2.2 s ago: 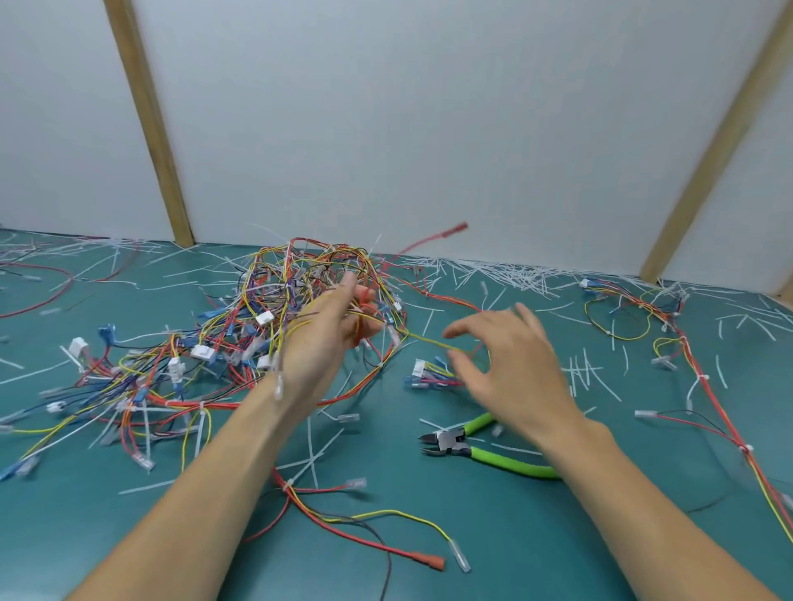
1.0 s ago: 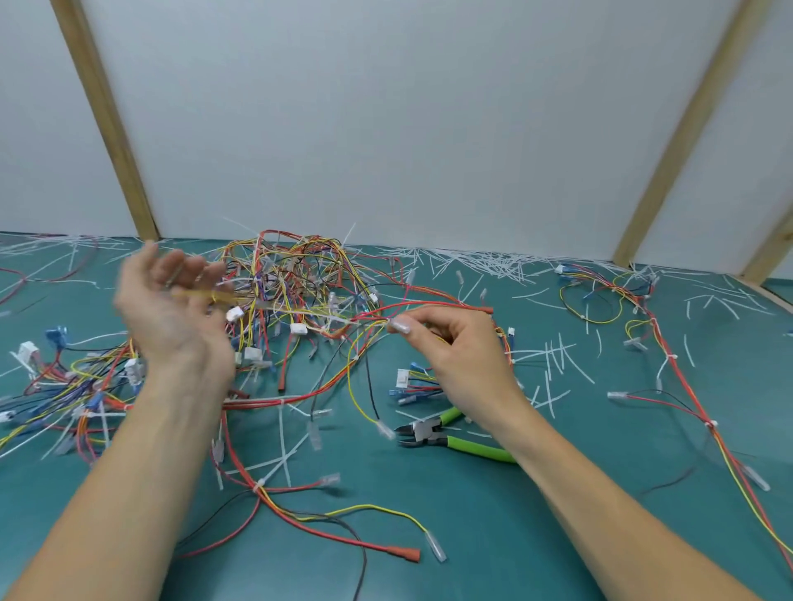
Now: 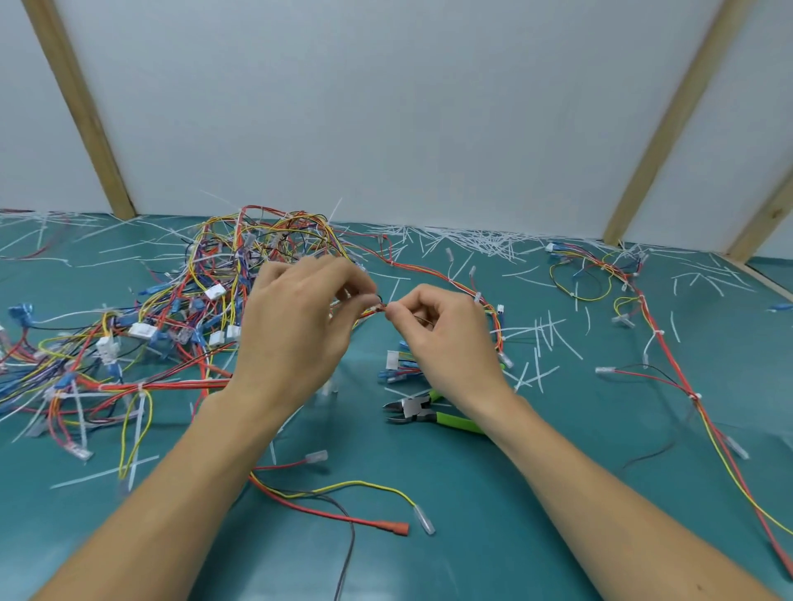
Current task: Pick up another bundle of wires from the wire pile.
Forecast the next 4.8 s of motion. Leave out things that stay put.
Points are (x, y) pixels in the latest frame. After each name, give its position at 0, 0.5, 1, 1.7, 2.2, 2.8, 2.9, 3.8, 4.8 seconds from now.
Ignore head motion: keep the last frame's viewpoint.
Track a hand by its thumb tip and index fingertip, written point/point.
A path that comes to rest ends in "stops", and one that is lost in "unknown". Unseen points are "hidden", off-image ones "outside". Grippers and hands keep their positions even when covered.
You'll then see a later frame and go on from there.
red and yellow wire bundle with connectors: (468, 291) (472, 294) (469, 289) (414, 285) (413, 292) (471, 290) (470, 291) (479, 295) (470, 310)
tangled pile of multicolored wires: (198, 307) (198, 307) (198, 307) (198, 307) (228, 300) (199, 302) (199, 302) (213, 297) (230, 289)
left hand: (374, 294)/(369, 294) (346, 273)/(340, 286) (378, 296)/(386, 276) (301, 245)/(311, 243) (172, 227)/(185, 217) (349, 271)/(356, 271) (358, 302)/(382, 302) (160, 261)/(149, 290) (448, 320)/(436, 323)
right hand: (391, 303)/(398, 327) (392, 302)/(394, 323) (398, 297)/(391, 310) (418, 284)/(408, 297) (426, 286)/(413, 300) (401, 303)/(393, 323) (402, 303)/(392, 326) (537, 261)/(521, 285) (512, 267)/(539, 259)

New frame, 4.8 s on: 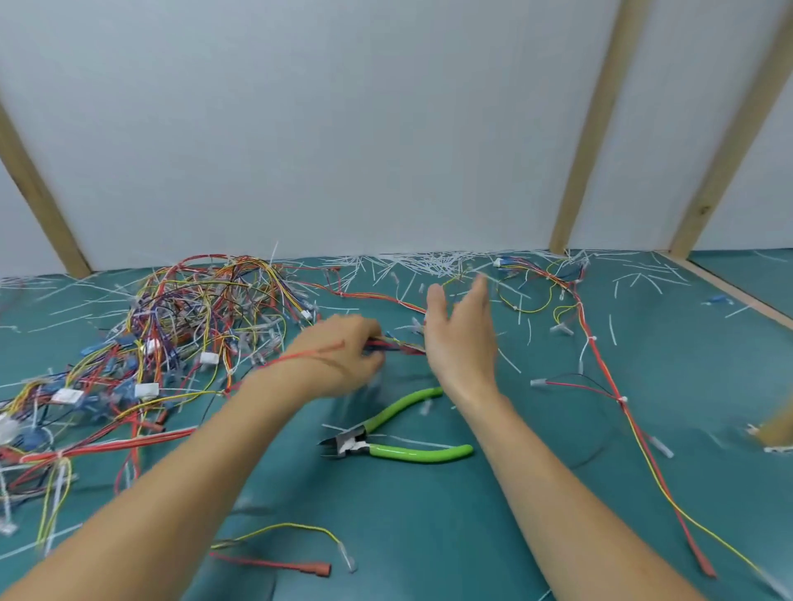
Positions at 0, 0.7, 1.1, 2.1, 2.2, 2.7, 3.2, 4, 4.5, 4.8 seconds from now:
red and yellow wire bundle with connectors: (406, 337) (424, 313) (394, 318) (429, 265) (439, 273) (373, 326) (442, 301) (488, 428) (526, 405) (474, 406)
tangled pile of multicolored wires: (167, 347) (167, 347) (140, 314) (147, 300) (149, 302) (159, 226) (179, 298) (147, 317) (130, 304) (109, 313)
left hand: (381, 350)/(369, 354) (304, 321)/(311, 319) (240, 302)/(240, 287) (288, 226)/(280, 224) (303, 282)/(293, 275) (332, 179)/(348, 177) (373, 244)/(357, 263) (295, 310)/(285, 327) (276, 295)/(273, 278) (429, 310)/(428, 353)
right hand: (437, 292)/(467, 281) (465, 296)/(444, 304) (447, 285)/(430, 311) (490, 292)/(461, 284) (510, 292)/(481, 281) (452, 296)/(425, 296) (453, 274)/(427, 319) (430, 361)/(437, 363) (485, 274)/(484, 271) (502, 292)/(491, 293)

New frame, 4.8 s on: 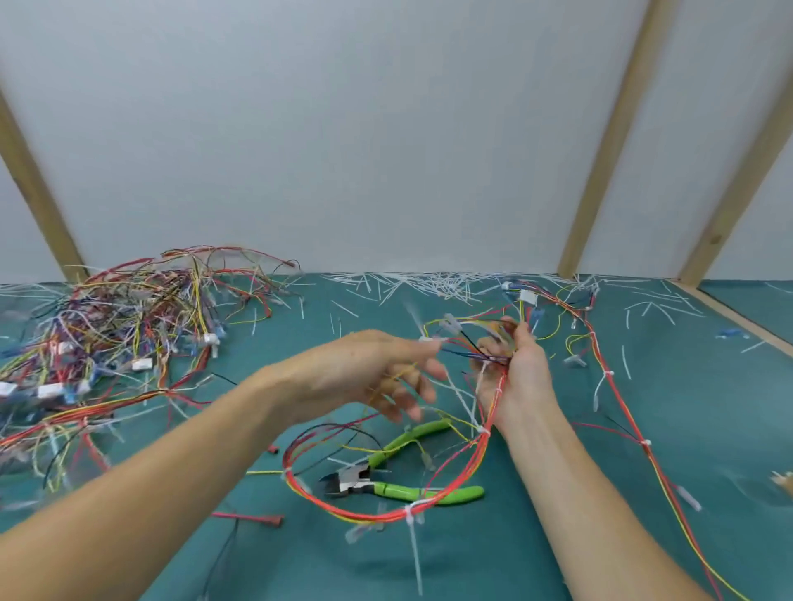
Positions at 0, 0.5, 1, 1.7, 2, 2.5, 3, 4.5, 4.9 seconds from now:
red and yellow wire bundle with connectors: (483, 440) (408, 439) (407, 466) (446, 337) (410, 344) (375, 367) (357, 385) (376, 392) (375, 394)
left hand: (443, 342)/(439, 386) (296, 275)/(318, 281) (363, 312)/(383, 263) (410, 416)/(387, 460) (258, 344)/(265, 336) (370, 333)/(378, 323) (358, 355)/(362, 359) (368, 378)/(364, 377) (336, 369)/(359, 363)
right hand: (515, 321)/(504, 322) (407, 341)/(423, 375) (397, 391)/(420, 388) (488, 325)/(485, 323) (465, 328)/(458, 321) (377, 351)/(374, 375) (357, 367)/(354, 368) (393, 382)/(388, 369) (404, 396)/(390, 366)

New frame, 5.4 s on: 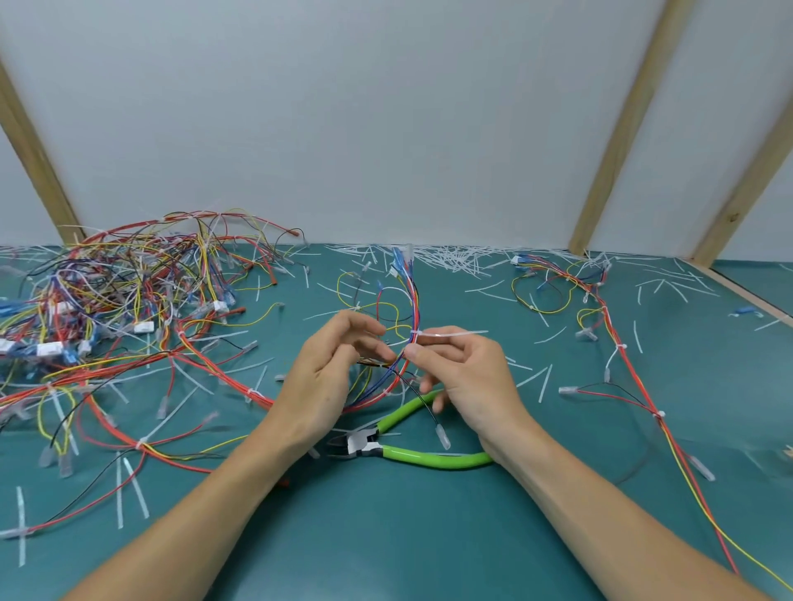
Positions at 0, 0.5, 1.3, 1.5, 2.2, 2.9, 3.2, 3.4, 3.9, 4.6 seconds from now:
red and yellow wire bundle with connectors: (399, 362) (409, 355) (402, 353) (395, 350) (361, 337) (374, 341) (372, 339) (374, 338) (414, 319) (410, 339)
left hand: (346, 354)/(382, 338) (392, 364)/(398, 362) (407, 371)/(392, 371) (398, 366)/(389, 369) (360, 320)/(370, 321) (384, 339)/(385, 323) (377, 338)/(382, 318) (377, 337)/(382, 318) (409, 366)/(417, 338) (392, 348)/(394, 342)
right hand: (405, 350)/(413, 344) (418, 339)/(423, 332) (426, 345)/(411, 326) (430, 348)/(406, 323) (425, 334)/(423, 326) (423, 316)/(408, 338) (442, 313)/(411, 320) (434, 314)/(396, 322) (411, 328)/(411, 336) (417, 334)/(414, 349)

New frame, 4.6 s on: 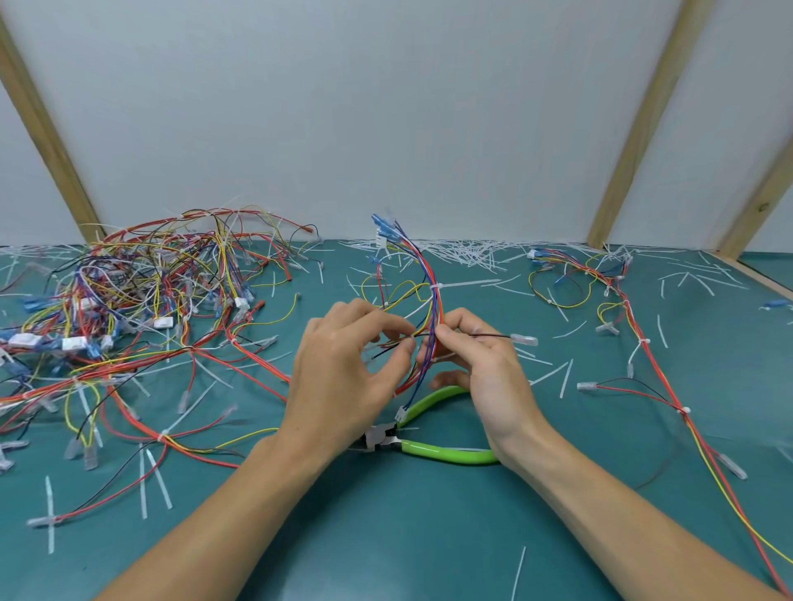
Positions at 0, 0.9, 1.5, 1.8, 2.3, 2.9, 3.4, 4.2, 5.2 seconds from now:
red and yellow wire bundle with connectors: (429, 332) (427, 338) (431, 337) (428, 337) (429, 338) (444, 333) (463, 323) (437, 316) (435, 336)
left hand: (410, 341)/(412, 336) (406, 344)/(407, 332) (393, 326)/(407, 325) (380, 318)/(402, 326) (383, 318)/(404, 324) (389, 329)/(382, 298) (397, 344)/(393, 333) (407, 348)/(408, 342) (413, 348)/(415, 359)
right hand: (436, 327)/(433, 342) (409, 355)/(437, 314) (427, 335)/(431, 329) (420, 339)/(414, 333) (418, 340)/(414, 332) (443, 319)/(440, 312) (462, 306)/(454, 298) (453, 304)/(450, 307) (415, 344)/(408, 363)

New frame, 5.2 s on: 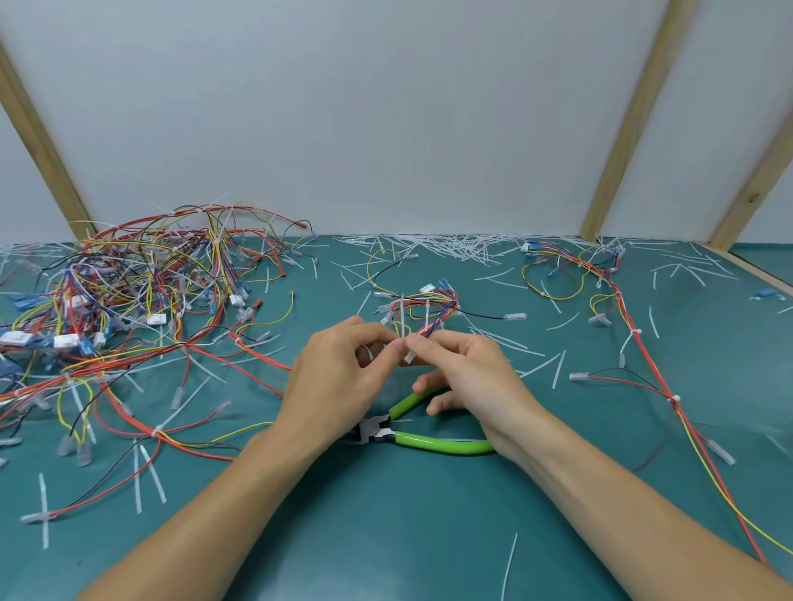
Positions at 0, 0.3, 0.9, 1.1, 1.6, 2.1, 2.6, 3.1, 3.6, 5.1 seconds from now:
red and yellow wire bundle with connectors: (428, 328) (433, 319) (437, 307) (444, 313) (427, 325) (430, 305) (452, 297) (444, 301) (429, 307) (442, 336)
left hand: (406, 341)/(407, 351) (380, 332)/(391, 324) (394, 328)/(396, 313) (394, 342)/(409, 323) (397, 322)/(395, 333) (349, 315)/(364, 305) (381, 328)/(389, 329) (389, 329)/(395, 308) (372, 308)/(383, 322) (399, 338)/(404, 381)
right hand: (407, 336)/(401, 356) (446, 307)/(446, 317) (455, 303)/(440, 308) (462, 301)/(457, 316) (416, 327)/(423, 312) (455, 300)/(450, 312) (490, 294)/(486, 312) (480, 301)/(473, 307) (446, 321)/(440, 272) (406, 406)/(390, 432)

